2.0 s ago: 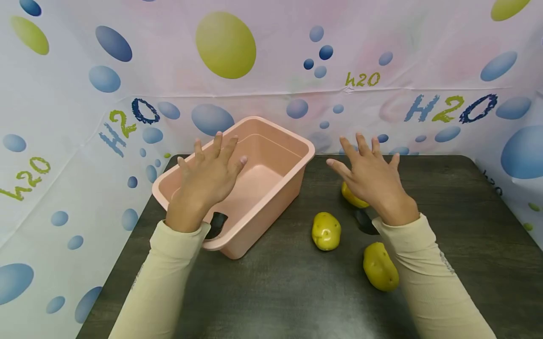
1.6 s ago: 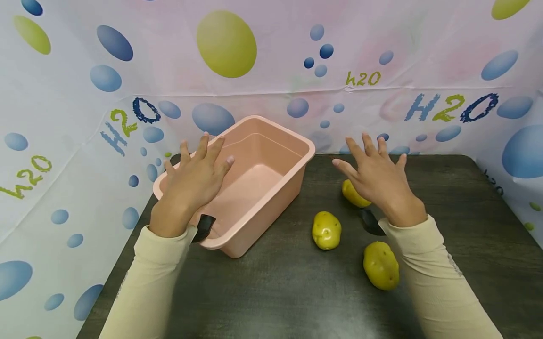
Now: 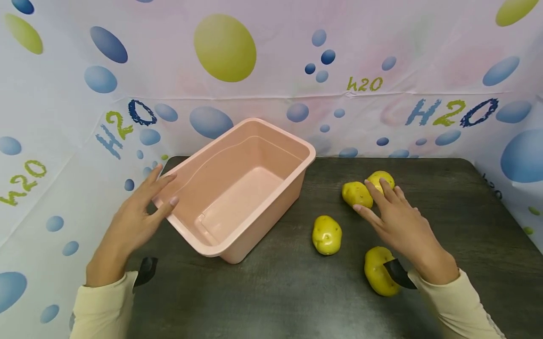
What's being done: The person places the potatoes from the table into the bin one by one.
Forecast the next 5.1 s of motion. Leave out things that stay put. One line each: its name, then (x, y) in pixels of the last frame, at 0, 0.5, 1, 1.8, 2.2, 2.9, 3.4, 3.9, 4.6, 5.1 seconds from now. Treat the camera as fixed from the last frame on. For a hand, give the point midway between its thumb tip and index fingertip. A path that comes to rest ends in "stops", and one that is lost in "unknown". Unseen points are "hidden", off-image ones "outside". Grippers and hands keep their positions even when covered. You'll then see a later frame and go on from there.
yellow potato: (383, 271) (383, 271) (383, 271) (383, 271) (379, 269) (381, 267) (382, 261) (384, 250) (373, 232) (363, 215)
left hand: (175, 187) (175, 193) (170, 196) (169, 202) stops
right hand: (360, 194) (363, 233) (370, 253) (366, 260) (365, 260) (367, 260) (369, 255) (370, 245) (358, 230) (348, 214)

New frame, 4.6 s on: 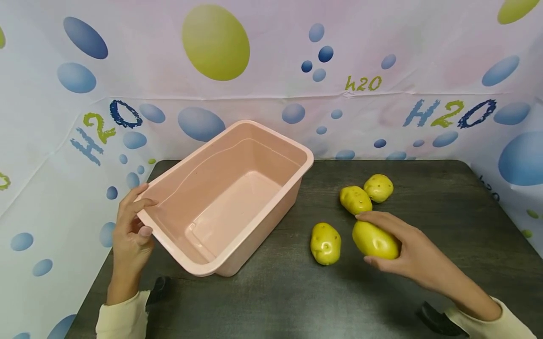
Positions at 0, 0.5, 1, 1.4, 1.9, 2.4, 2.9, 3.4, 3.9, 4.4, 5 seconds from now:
yellow potato: (376, 240) (366, 222) (339, 201) (308, 181) (250, 167) (209, 169) (191, 188) (192, 209) (216, 239) stops
right hand: (361, 239) (350, 222) (325, 200) (291, 179) (231, 165) (189, 170) (172, 193) (172, 212) (178, 209) (172, 210) (187, 199)

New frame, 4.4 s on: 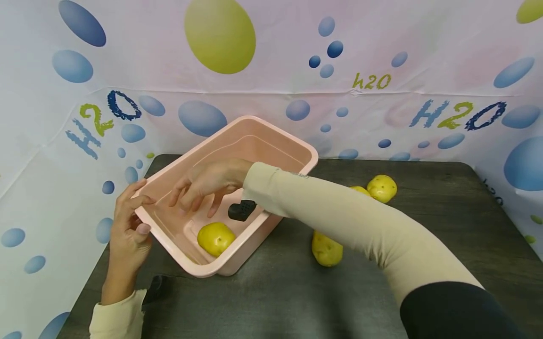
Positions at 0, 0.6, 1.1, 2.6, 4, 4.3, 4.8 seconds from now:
yellow potato: (359, 195) (359, 195) (359, 195) (359, 195) (350, 203) stops
right hand: (172, 209) (188, 198) (236, 192) (351, 183) (343, 202) (340, 205) (340, 207)

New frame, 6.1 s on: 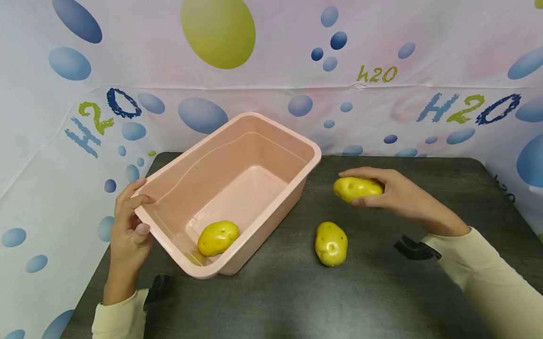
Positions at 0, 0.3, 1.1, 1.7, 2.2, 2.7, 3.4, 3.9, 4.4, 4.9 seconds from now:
yellow potato: (358, 190) (354, 187) (334, 169) (272, 159) (218, 165) (196, 188) (201, 200) (200, 218) stops
right hand: (347, 189) (343, 185) (321, 165) (256, 155) (201, 163) (177, 189) (184, 205) (188, 193) (195, 181) (233, 163)

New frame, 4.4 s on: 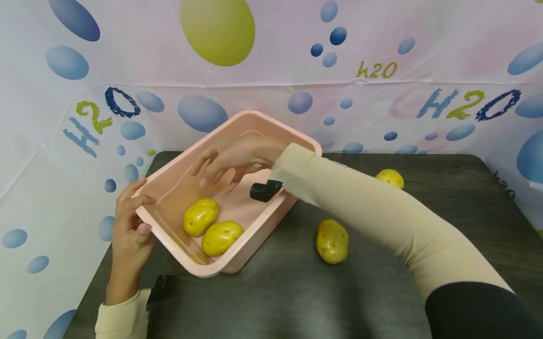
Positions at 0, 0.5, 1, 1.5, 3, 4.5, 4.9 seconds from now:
right hand: (196, 179) (234, 161) (293, 155) (358, 151) (389, 167) (371, 181) (368, 182)

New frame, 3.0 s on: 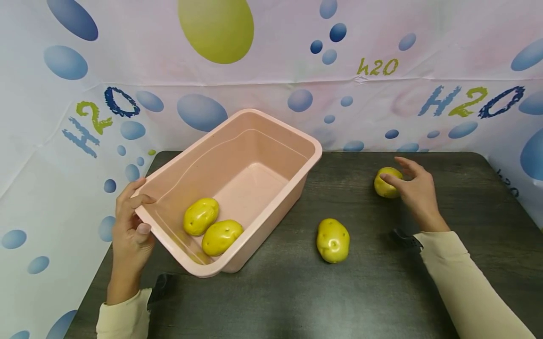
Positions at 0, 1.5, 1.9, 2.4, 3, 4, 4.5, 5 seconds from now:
yellow potato: (389, 183) (384, 181) (383, 183) (380, 187) (367, 185) (301, 165) (257, 154) (233, 152)
right hand: (390, 165) (372, 179) (369, 180) (367, 182) (352, 183) (281, 161) (236, 145) (215, 143)

